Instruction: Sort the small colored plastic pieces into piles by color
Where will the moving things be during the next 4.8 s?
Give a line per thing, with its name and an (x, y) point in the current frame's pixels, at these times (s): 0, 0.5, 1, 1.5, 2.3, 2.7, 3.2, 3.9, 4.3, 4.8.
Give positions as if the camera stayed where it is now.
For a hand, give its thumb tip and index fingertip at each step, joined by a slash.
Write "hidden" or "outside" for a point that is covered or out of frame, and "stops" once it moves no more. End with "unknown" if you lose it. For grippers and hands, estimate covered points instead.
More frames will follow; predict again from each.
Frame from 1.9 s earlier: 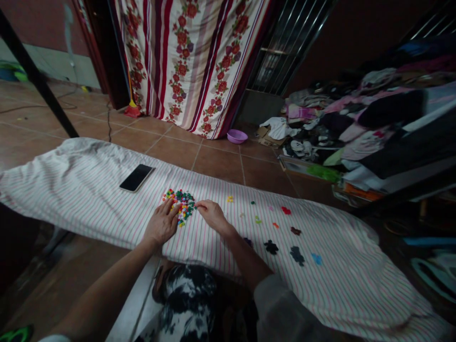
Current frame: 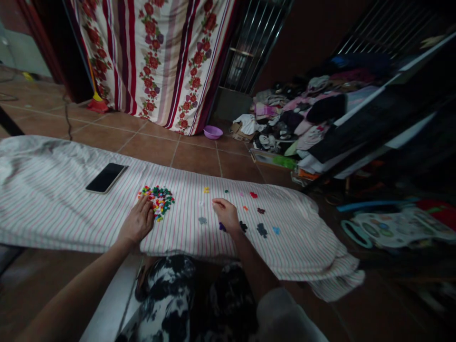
small orange plastic piece: (214, 202) (248, 208) (244, 207) (243, 207) hidden hidden hidden hidden hidden hidden
small dark green plastic piece: hidden hidden hidden hidden hidden hidden hidden (177, 201) (203, 192) (229, 191)
left hand: (152, 213)/(157, 205) (153, 215)/(157, 211) (153, 215)/(155, 214) (154, 215)/(156, 214) (150, 212)/(152, 199) (151, 213)/(156, 201) (152, 211)/(154, 204) (152, 213)/(154, 206) (152, 214)/(154, 206) (152, 215)/(154, 210)
right hand: (214, 204)/(211, 202) (253, 209)/(248, 207) (247, 210)/(241, 206) (245, 209)/(242, 205) (246, 202)/(245, 197) (198, 197)/(192, 193) (172, 203)/(168, 201) (180, 203)/(175, 200) (205, 194)/(200, 191) (232, 193)/(228, 188)

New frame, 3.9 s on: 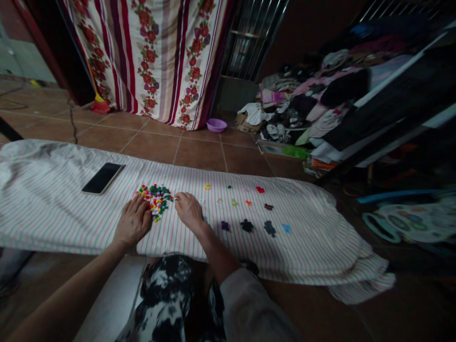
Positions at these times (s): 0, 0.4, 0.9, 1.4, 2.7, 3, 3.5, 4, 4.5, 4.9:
small dark green plastic piece: (175, 199) (203, 189) (232, 187) (232, 188) (232, 188) hidden hidden hidden hidden hidden
left hand: (148, 214)/(151, 206) (149, 214)/(152, 206) (149, 215)/(152, 210) (149, 215)/(152, 208) (150, 214)/(150, 204) (149, 212)/(150, 201) (150, 210)/(146, 198) stops
right hand: (178, 201)/(173, 198) (206, 191)/(199, 188) (235, 189)/(231, 184) (235, 191)/(230, 185) (239, 191)/(232, 188) (232, 187)/(227, 183) (183, 198)/(178, 198) (176, 200)/(173, 201) (179, 201)/(174, 201) (174, 201)/(172, 201)

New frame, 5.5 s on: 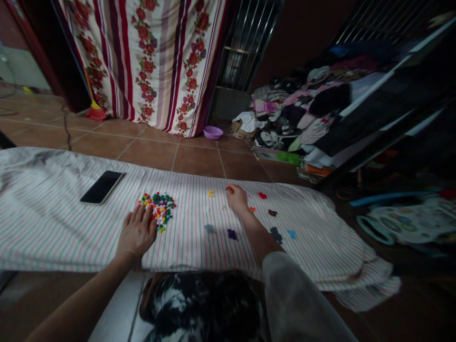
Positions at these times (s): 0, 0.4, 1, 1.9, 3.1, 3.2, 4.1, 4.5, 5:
small dark green plastic piece: hidden hidden hidden hidden (172, 196) (173, 196) (218, 192) (234, 191) (235, 191)
right hand: (230, 192)/(224, 189) (236, 191)/(232, 189) (237, 191)/(232, 191) (180, 197)/(175, 197) (174, 196)/(172, 196) (176, 196)/(173, 195) unknown

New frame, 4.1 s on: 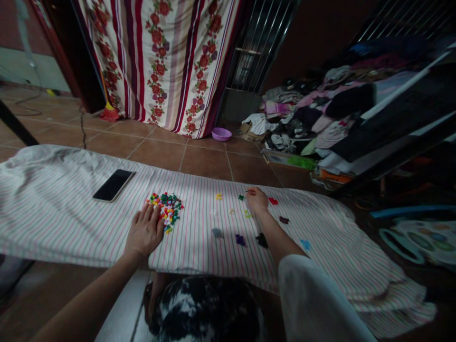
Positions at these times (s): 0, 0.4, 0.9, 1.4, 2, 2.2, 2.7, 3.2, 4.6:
small dark green plastic piece: (226, 196) (243, 195) (243, 196) hidden hidden hidden hidden hidden hidden
small dark green plastic piece: hidden hidden hidden hidden hidden hidden hidden (177, 201) (249, 198)

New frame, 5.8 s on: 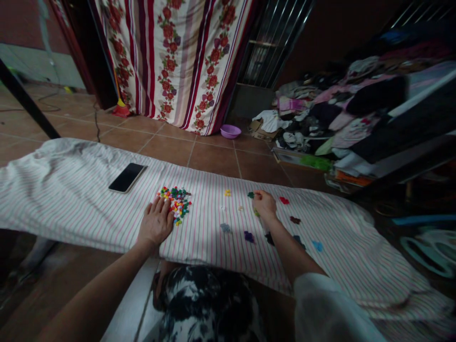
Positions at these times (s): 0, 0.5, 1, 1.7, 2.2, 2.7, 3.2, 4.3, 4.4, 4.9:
small lime green plastic piece: hidden hidden hidden hidden (193, 197) (253, 211) (259, 212) hidden hidden hidden
left hand: (173, 213)/(169, 201) (172, 213)/(171, 202) (172, 212)/(172, 204) (172, 217)/(175, 205) (172, 217)/(174, 205) (172, 218)/(175, 210) (171, 218)/(172, 215) (169, 215)/(171, 208) (167, 216)/(170, 210) (154, 225)/(157, 209)
right hand: (257, 196)/(252, 194) (204, 193)/(198, 193) (165, 193)/(164, 195) (162, 192)/(163, 193) (194, 199)/(193, 197) (254, 213)/(251, 212) (265, 211)/(261, 212) (218, 221)/(210, 219) (203, 225)/(195, 223) (195, 227)/(187, 226)

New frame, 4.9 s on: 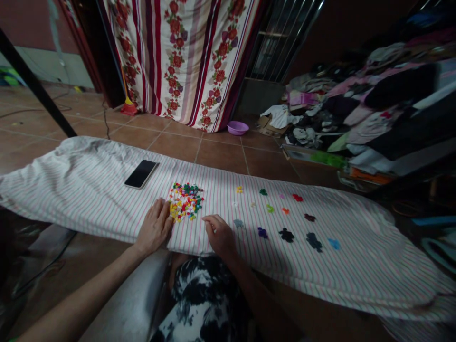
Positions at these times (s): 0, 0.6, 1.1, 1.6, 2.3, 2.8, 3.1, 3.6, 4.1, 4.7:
left hand: (169, 220)/(171, 204) (172, 219)/(175, 204) (172, 223)/(178, 207) (178, 206)/(183, 193) (176, 208)/(180, 196) (175, 205)/(179, 197) (174, 204)/(180, 198) (174, 206)/(180, 196) (175, 207)/(179, 196) (173, 211)/(178, 209)
right hand: (209, 223)/(201, 222) (209, 223)/(201, 222) (209, 223)/(201, 223) (209, 223)/(202, 223) (208, 220)/(202, 219) (183, 189)/(179, 188) (180, 187)/(177, 189) (207, 186)/(205, 187) (225, 199)/(223, 198) (266, 221)/(260, 218)

